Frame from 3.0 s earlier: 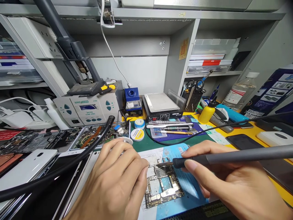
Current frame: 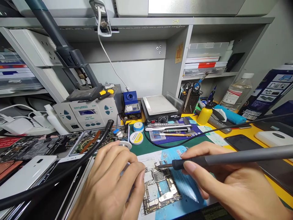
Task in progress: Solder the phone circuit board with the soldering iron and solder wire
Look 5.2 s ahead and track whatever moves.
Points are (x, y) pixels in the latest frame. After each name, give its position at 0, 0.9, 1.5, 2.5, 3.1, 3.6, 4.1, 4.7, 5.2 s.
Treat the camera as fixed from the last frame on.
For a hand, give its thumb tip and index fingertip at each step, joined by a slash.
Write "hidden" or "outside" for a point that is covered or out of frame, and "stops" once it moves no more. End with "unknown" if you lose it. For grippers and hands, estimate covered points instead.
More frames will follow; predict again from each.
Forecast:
grey soldering iron: (224, 159) (222, 163) (221, 163) (221, 166) stops
left hand: (137, 170)/(142, 174) (136, 172)/(142, 177) (138, 172)/(142, 178) (139, 171)/(142, 178) (140, 170)/(142, 178) stops
right hand: (183, 158)/(180, 164) (180, 162)/(178, 167) (180, 162)/(178, 169) (181, 164)/(178, 173) stops

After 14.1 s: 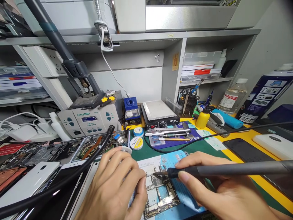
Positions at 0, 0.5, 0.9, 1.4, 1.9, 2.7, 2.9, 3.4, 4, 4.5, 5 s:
grey soldering iron: (223, 170) (228, 169) (230, 168) (228, 169) (227, 168) (228, 168) (228, 168) stops

